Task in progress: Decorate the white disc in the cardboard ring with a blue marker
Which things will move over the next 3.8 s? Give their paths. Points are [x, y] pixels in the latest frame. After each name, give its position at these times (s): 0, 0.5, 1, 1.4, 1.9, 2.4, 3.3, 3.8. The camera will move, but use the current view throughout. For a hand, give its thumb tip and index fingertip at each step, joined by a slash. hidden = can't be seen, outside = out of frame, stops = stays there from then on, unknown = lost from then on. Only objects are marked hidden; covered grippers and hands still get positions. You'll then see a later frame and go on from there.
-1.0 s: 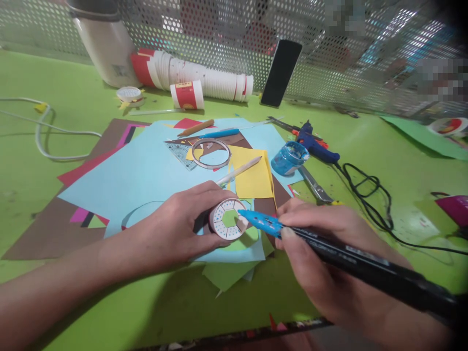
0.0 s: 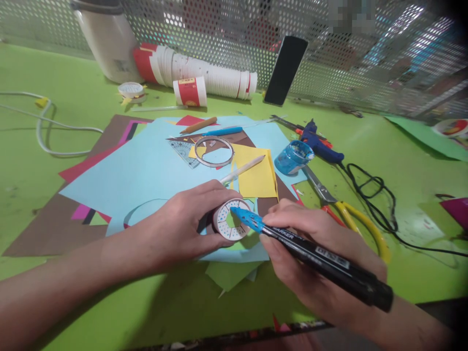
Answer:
black marker with blue tip: [312, 254] [305, 257] [311, 246] [332, 250] [318, 244] [311, 249] [351, 253] [322, 244]
right hand: [262, 236]/[266, 228] [262, 243]/[261, 231] [257, 240]/[276, 258] [280, 233]/[286, 229] [274, 228]/[275, 226] [258, 229]/[259, 235] [288, 227]/[283, 234] [273, 227]/[277, 227]

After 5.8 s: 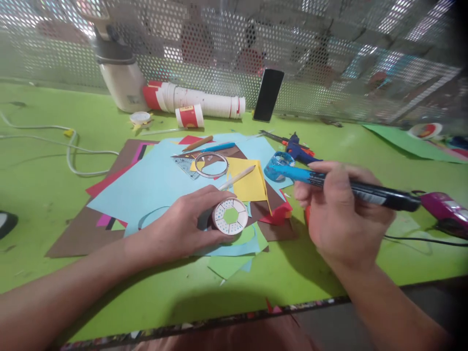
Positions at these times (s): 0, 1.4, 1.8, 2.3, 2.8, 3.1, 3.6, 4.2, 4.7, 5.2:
black marker with blue tip: [344, 186] [259, 194] [259, 192] [354, 133] [294, 149] [299, 149] [303, 148] [308, 170] [291, 202] [285, 209]
cardboard ring with white disc: [230, 216] [219, 204] [228, 210] [229, 216] [229, 218] [229, 217] [230, 216] [231, 216] [229, 216] [231, 219]
left hand: [232, 233]/[237, 202] [237, 230]/[219, 185] [233, 230]/[233, 187] [233, 232]/[237, 201] [233, 235]/[239, 206] [234, 234]/[240, 208] [234, 232]/[238, 203] [237, 238]/[238, 204] [236, 239]/[240, 204] [238, 243]/[241, 205]
right hand: [328, 171]/[311, 170] [235, 200]/[237, 190] [239, 201]/[238, 192] [342, 121]/[326, 132] [281, 149]/[281, 147] [289, 144]/[288, 144] [294, 142]/[295, 145] [321, 152]/[300, 161] [268, 205]/[271, 199] [258, 212]/[259, 203]

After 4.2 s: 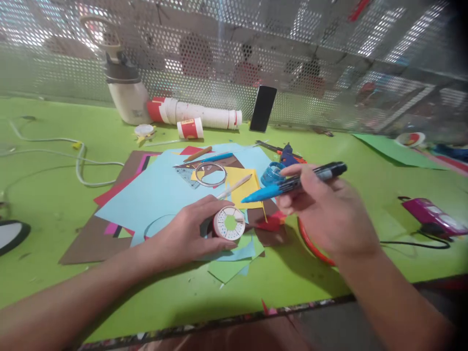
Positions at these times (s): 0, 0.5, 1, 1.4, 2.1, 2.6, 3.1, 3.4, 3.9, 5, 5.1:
black marker with blue tip: [295, 183] [282, 210] [277, 216] [276, 216] [273, 215] [302, 202] [266, 209] [263, 208] [292, 206] [272, 223] [271, 223]
left hand: [235, 244]/[236, 212] [234, 245]/[237, 212] [236, 248]/[239, 213] [235, 248]/[240, 213] [235, 247]/[239, 213] [235, 246]/[237, 214] [240, 252]/[239, 206] [237, 255]/[242, 209] [235, 246]/[235, 209] [236, 252]/[238, 215] [235, 251]/[238, 216]
right hand: [304, 169]/[288, 175] [263, 212]/[265, 207] [254, 219]/[255, 211] [253, 220]/[254, 212] [253, 215]/[256, 212] [279, 200]/[276, 188] [247, 218]/[247, 206] [246, 220]/[244, 209] [282, 202]/[266, 195] [253, 223]/[251, 219] [252, 223]/[251, 219]

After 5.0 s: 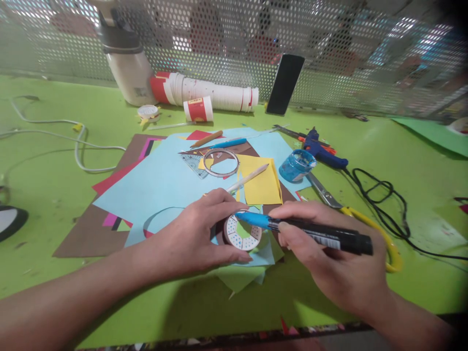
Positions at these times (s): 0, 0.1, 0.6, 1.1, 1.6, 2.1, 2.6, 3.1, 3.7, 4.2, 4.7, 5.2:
black marker with blue tip: [304, 230] [303, 230] [298, 231] [302, 229] [323, 228] [307, 233] [303, 233] [298, 247] [329, 241] [315, 240] [309, 238] [304, 240]
right hand: [275, 227]/[273, 223] [275, 226]/[273, 222] [269, 230]/[270, 223] [275, 223]/[273, 219] [292, 218]/[289, 215] [277, 228]/[280, 220] [276, 229]/[276, 222] [270, 246]/[268, 232] [294, 232]/[295, 224] [281, 234]/[284, 223] [277, 234]/[280, 223] [275, 233]/[277, 231]

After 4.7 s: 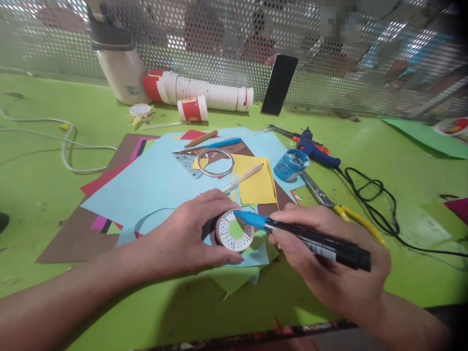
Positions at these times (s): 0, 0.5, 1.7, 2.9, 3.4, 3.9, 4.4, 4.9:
black marker with blue tip: [302, 237] [297, 240] [300, 239] [352, 257] [325, 232] [303, 235] [300, 232] [294, 231]
right hand: [270, 234]/[273, 222] [269, 233]/[271, 231] [272, 231]/[273, 225] [303, 251]/[298, 225] [289, 229]/[283, 215] [270, 234]/[268, 223] [270, 234]/[267, 223] [261, 230]/[267, 223]

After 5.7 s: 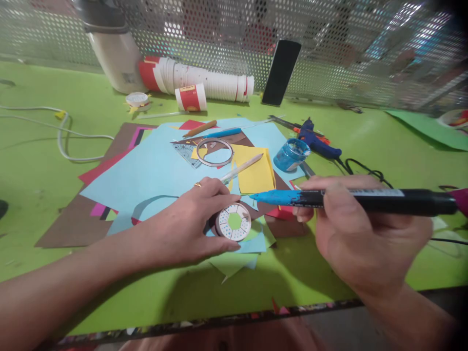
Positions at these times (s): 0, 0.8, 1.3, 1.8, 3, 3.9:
black marker with blue tip: [352, 200] [314, 189] [297, 189] [289, 198] [279, 196] [280, 200]
left hand: [235, 242]/[245, 211] [232, 234]/[231, 192] [233, 231]/[230, 212] [234, 230]/[231, 211] [236, 231]/[230, 214] [235, 230]/[228, 215]
right hand: [318, 187]/[312, 188] [304, 182]/[289, 183] [282, 186]/[279, 188] [266, 195]/[265, 198] [260, 193]/[260, 200] [253, 203]/[255, 202]

